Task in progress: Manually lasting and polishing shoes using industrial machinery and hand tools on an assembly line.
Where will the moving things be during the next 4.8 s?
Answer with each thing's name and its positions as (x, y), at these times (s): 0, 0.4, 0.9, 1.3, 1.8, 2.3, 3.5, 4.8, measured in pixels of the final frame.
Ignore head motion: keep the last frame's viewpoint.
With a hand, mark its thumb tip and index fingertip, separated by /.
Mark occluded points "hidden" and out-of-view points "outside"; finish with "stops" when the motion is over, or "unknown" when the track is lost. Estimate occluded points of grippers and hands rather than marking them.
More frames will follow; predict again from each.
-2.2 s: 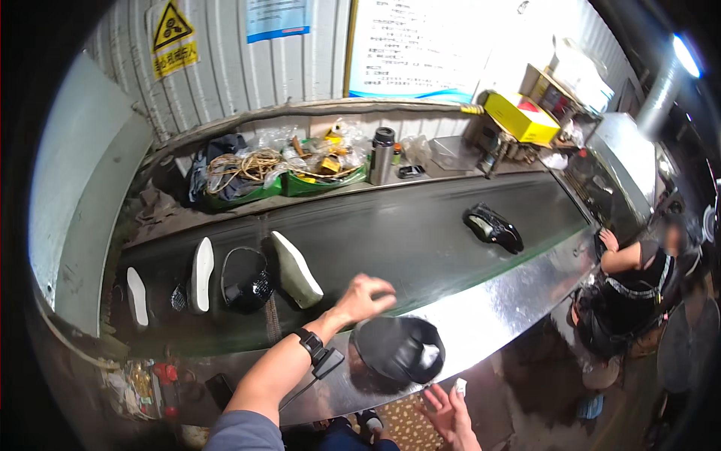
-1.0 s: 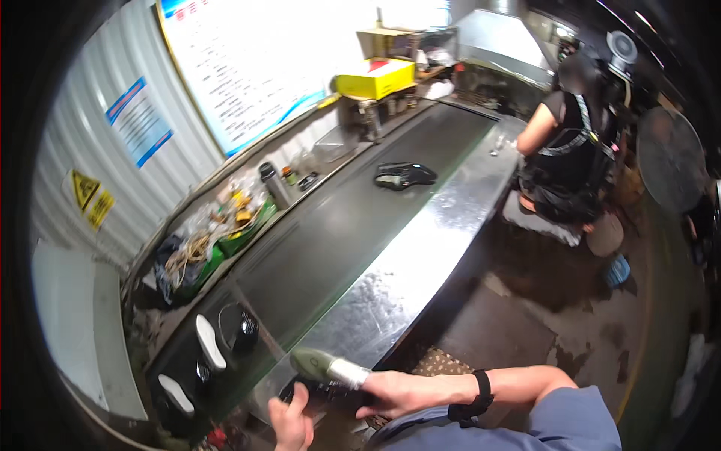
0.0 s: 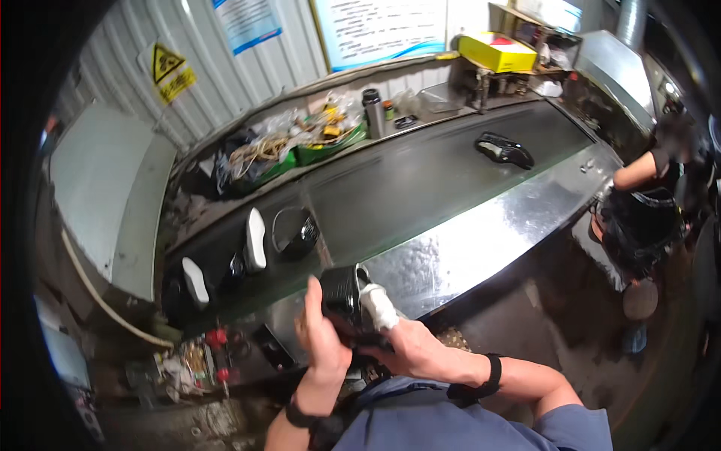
black patent shoe upper: (347, 304) (341, 267) (382, 316) (376, 305) (375, 319) (338, 366) outside outside
green shoe last: (363, 274) (363, 274) (363, 274) (400, 331) (400, 336) (387, 371) outside outside
left hand: (308, 287)/(334, 291) (346, 284)/(346, 306) (352, 287)/(361, 289) (348, 274)/(343, 276) (358, 292)/(337, 292) (305, 340)/(297, 344) outside outside
right hand: (366, 360)/(366, 304) (357, 295)/(361, 280) (422, 363)/(403, 347) (395, 350)/(399, 317) (400, 350)/(395, 315) (361, 350)/(362, 337) outside outside

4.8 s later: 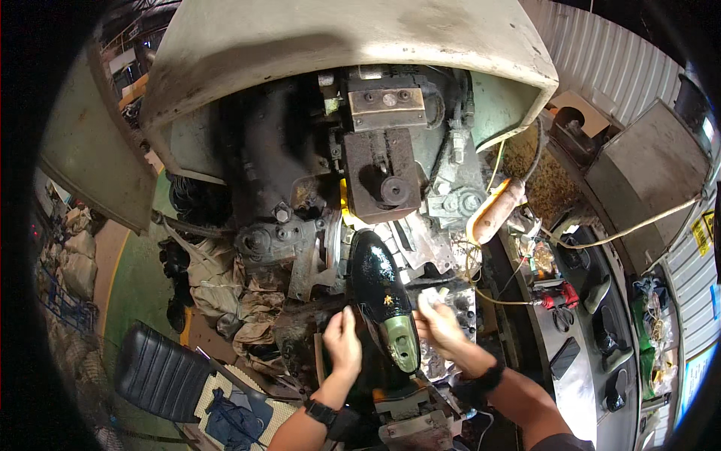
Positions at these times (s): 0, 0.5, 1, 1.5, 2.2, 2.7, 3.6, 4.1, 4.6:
black shoe on last: hidden hidden hidden (337, 450) outside outside hidden hidden hidden
left hand: (342, 314)/(348, 314) (329, 377)/(328, 368) (356, 434)/(361, 423) outside/(321, 408) (544, 446)/(555, 423) (506, 446)/(500, 434) outside (341, 432)/(339, 430) (364, 416)/(360, 415)
right hand: (425, 299)/(418, 304) (496, 329)/(492, 331) (493, 329)/(488, 330) (416, 425)/(408, 408) (589, 449)/(593, 440) outside (536, 350)/(523, 336) (436, 335)/(427, 329) (449, 340)/(446, 329)

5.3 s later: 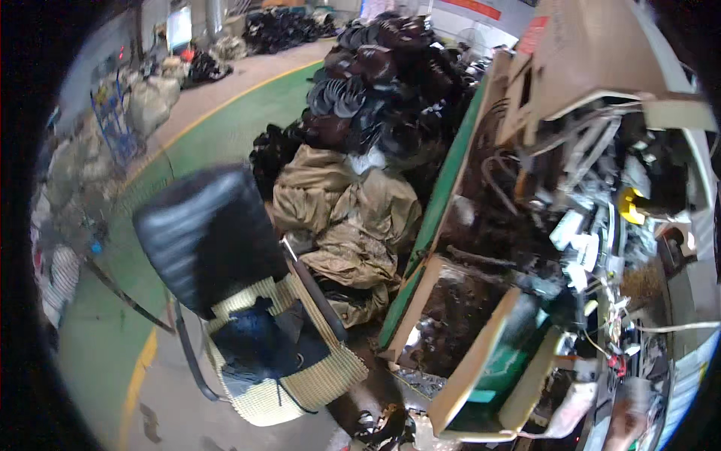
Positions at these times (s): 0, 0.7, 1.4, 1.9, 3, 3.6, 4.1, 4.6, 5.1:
left hand: outside/(359, 445) outside outside (461, 390)/(455, 376) (570, 388)/(562, 385) outside outside outside (561, 440)/(557, 437)
right hand: (604, 415)/(605, 393) outside/(579, 419) outside unknown

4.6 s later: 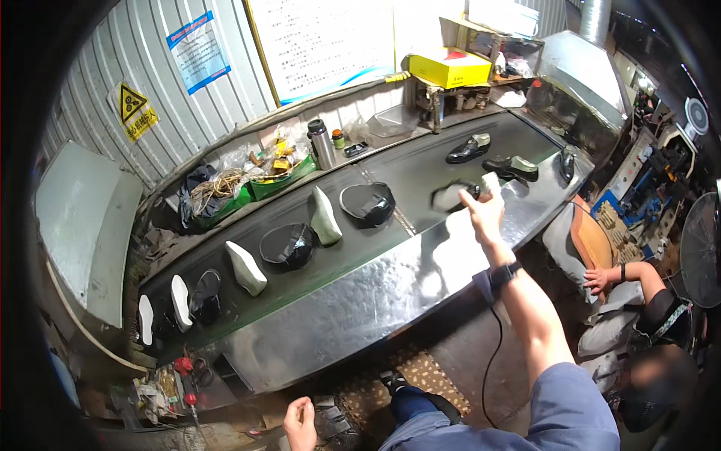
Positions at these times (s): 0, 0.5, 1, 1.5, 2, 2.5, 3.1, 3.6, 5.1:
black patent shoe upper: (455, 196) (457, 169) stops
green shoe last: (460, 196) (472, 164) stops
black patent shoe upper: (367, 204) (365, 191) (342, 173) (345, 229) (363, 301) (327, 323) (266, 325) (255, 335) (327, 336)
green shoe last: (326, 216) (326, 216) (332, 210) (356, 252) (338, 330) (296, 316) hidden hidden (366, 359)
left hand: (309, 406)/(306, 399) (303, 433)/(303, 431) (307, 411)/(305, 407) (326, 384)/(326, 379) (355, 341)/(332, 331) (321, 307)/(342, 307) (246, 299)/(269, 312) (239, 301)/(257, 308) (320, 312)/(306, 319)
right hand: (460, 196)/(472, 189) (381, 203)/(411, 205) (344, 229)/(349, 205) (381, 276)/(376, 236) (402, 339)/(422, 310) (355, 350)/(366, 333) (308, 369)/(328, 343) (298, 380)/(311, 356) (374, 375)/(367, 339)

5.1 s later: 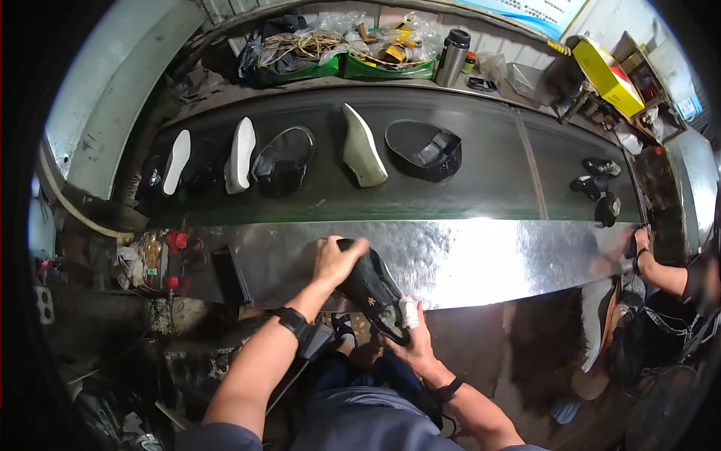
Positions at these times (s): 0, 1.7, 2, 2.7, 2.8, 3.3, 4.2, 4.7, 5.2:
black patent shoe upper: (370, 289) outside outside outside outside outside outside outside outside
green shoe last: (389, 319) outside outside outside outside outside outside outside outside
left hand: (364, 245)/(341, 241) outside outside outside outside/(184, 449) outside/(183, 448) outside/(168, 444) outside/(173, 441) outside
right hand: (388, 340)/(403, 303) (167, 444)/(166, 443) (162, 436)/(161, 436) (163, 430)/(168, 431) (162, 430)/(166, 432) (165, 429)/(167, 429) (159, 442)/(162, 440) (168, 440)/(166, 435) (203, 398)/(204, 384)

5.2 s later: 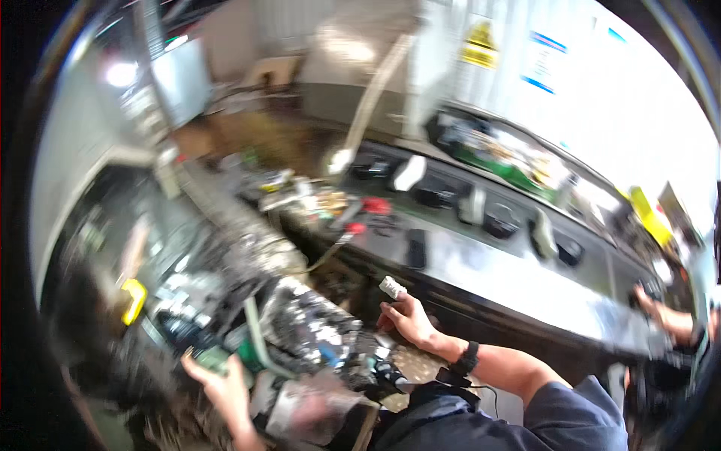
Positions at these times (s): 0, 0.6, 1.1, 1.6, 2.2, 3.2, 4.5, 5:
black patent shoe upper: (568, 248) (568, 248) (577, 245) (575, 273) (553, 297) (508, 289) (415, 308) (220, 348)
green shoe last: (544, 235) (544, 235) (557, 240) (558, 257) (510, 278) (519, 303) (458, 337) (282, 374)
left hand: (231, 356)/(183, 350) (356, 314)/(345, 305) (436, 343)/(426, 338) (498, 301)/(494, 297) (518, 293)/(497, 274) (501, 252)/(495, 253) (392, 265)/(376, 266) (199, 365)/(210, 350)
right hand: (385, 304)/(385, 298) (564, 284)/(570, 282) (561, 258)/(570, 253) (546, 291)/(559, 278) (567, 312)/(578, 312) (508, 317)/(529, 296) (437, 296)/(429, 291) (248, 338)/(245, 339)

